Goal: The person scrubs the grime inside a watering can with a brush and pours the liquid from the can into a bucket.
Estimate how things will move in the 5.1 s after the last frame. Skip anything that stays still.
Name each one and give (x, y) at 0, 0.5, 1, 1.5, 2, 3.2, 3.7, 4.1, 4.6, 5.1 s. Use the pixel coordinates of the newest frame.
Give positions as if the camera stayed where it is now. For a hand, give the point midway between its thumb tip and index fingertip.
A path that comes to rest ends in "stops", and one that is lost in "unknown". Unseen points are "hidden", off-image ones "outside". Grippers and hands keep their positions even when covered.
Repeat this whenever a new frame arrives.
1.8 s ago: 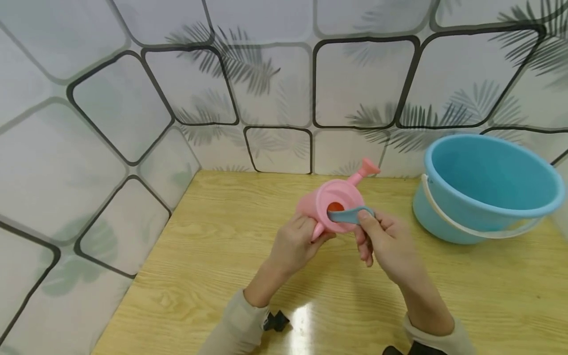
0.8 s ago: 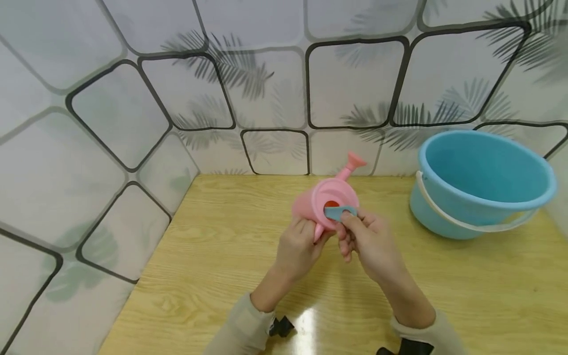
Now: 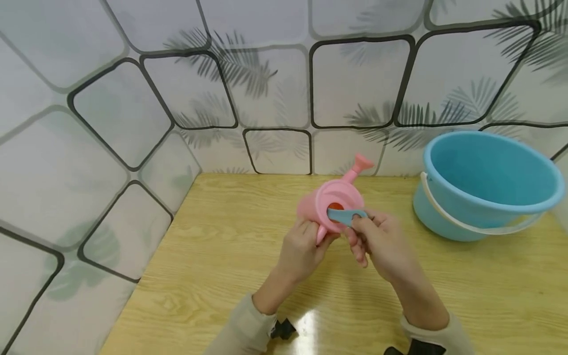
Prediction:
pink watering can: (332, 203) (331, 200) (338, 208) (336, 208) (339, 210) (341, 214) stops
small blue brush: (343, 215) (350, 213) (349, 217) (346, 218) (350, 226) (357, 230) (350, 230) (352, 223) (356, 228) (353, 231)
right hand: (351, 226) (359, 224) (356, 227) (354, 229) (361, 239) (370, 243) (365, 243) (363, 230) (356, 233) (360, 242)

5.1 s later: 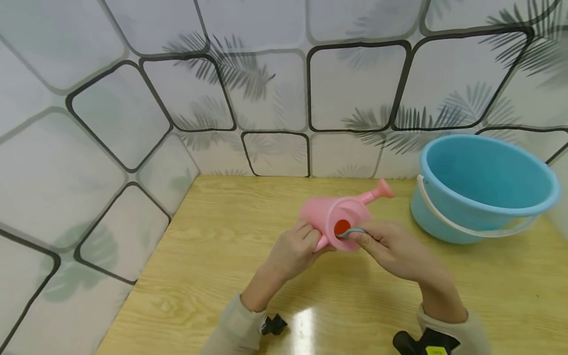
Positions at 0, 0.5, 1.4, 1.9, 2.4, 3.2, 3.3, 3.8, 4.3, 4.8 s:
pink watering can: (337, 219) (333, 216) (328, 212) stops
small blue brush: (349, 233) (352, 234) (347, 225) (344, 220) (335, 222) (341, 225) (342, 226) (338, 229) stops

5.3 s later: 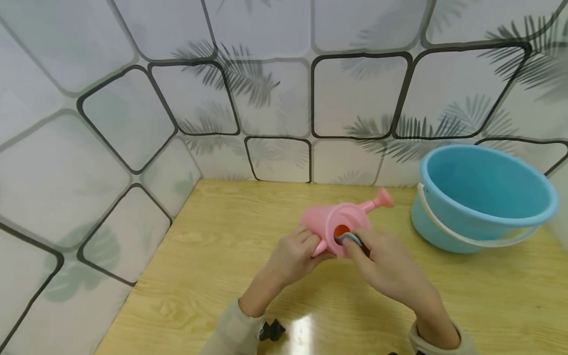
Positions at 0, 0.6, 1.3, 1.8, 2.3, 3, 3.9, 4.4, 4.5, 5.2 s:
pink watering can: (337, 226) (343, 213) (339, 215) (342, 216) (341, 216) (340, 216) (341, 218) (347, 224) (344, 222) (341, 221)
small blue brush: (349, 238) (352, 224) (352, 227) (360, 222) (357, 220) (357, 219) (357, 221) (360, 230) stops
left hand: (325, 253) (333, 245) (331, 246) (338, 247) (338, 246) (336, 246) (337, 249) (342, 255) (340, 254) (334, 251)
right hand: (350, 248) (359, 232) (353, 235) (354, 233) (353, 229) (355, 231) (365, 227) (359, 233) (359, 235) (358, 230)

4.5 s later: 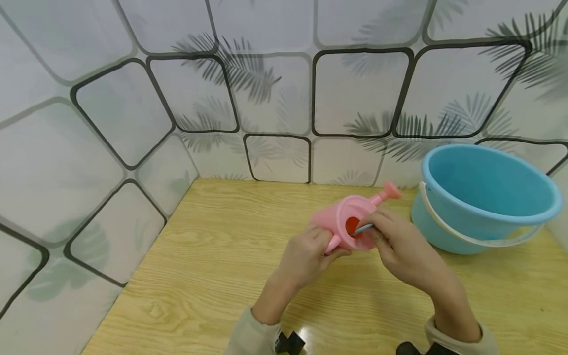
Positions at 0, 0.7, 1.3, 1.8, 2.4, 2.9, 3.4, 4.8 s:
pink watering can: (345, 220) (342, 218) (344, 219) (344, 218) (339, 216) (335, 216) (332, 213) (340, 216)
small blue brush: (363, 229) (362, 226) (359, 224) (363, 225) (358, 222) (357, 220) (353, 221) (357, 215)
right hand: (361, 232) (360, 227) (357, 228) (360, 226) (353, 224) (355, 213) (357, 216) (358, 218)

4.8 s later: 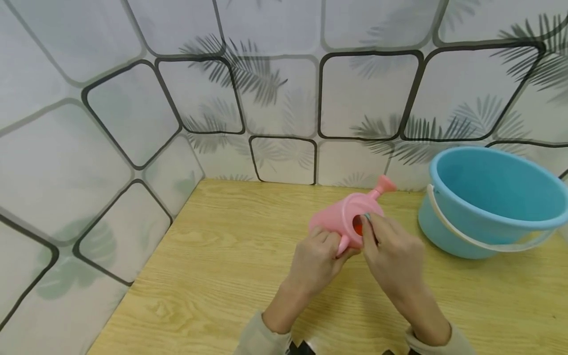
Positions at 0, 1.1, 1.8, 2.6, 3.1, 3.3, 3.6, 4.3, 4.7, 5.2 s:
small blue brush: (365, 219) (360, 218) (361, 220) (357, 230) (370, 227) (364, 226) (360, 224) (367, 228) (362, 231) (363, 227)
right hand: (365, 222) (361, 219) (362, 216) (354, 235) (374, 225) (372, 225) (371, 225) (375, 230) (365, 230) (370, 228)

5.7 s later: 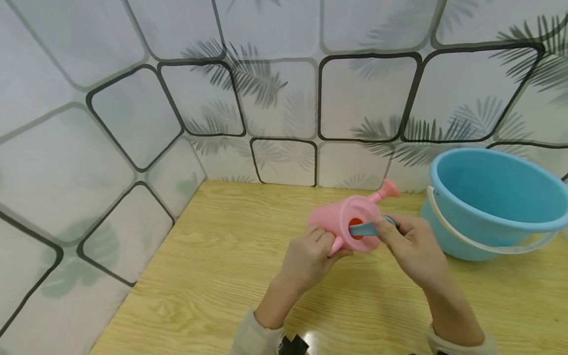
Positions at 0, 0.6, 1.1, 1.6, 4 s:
right hand: (374, 229) (362, 238) (355, 236) (379, 236) unknown

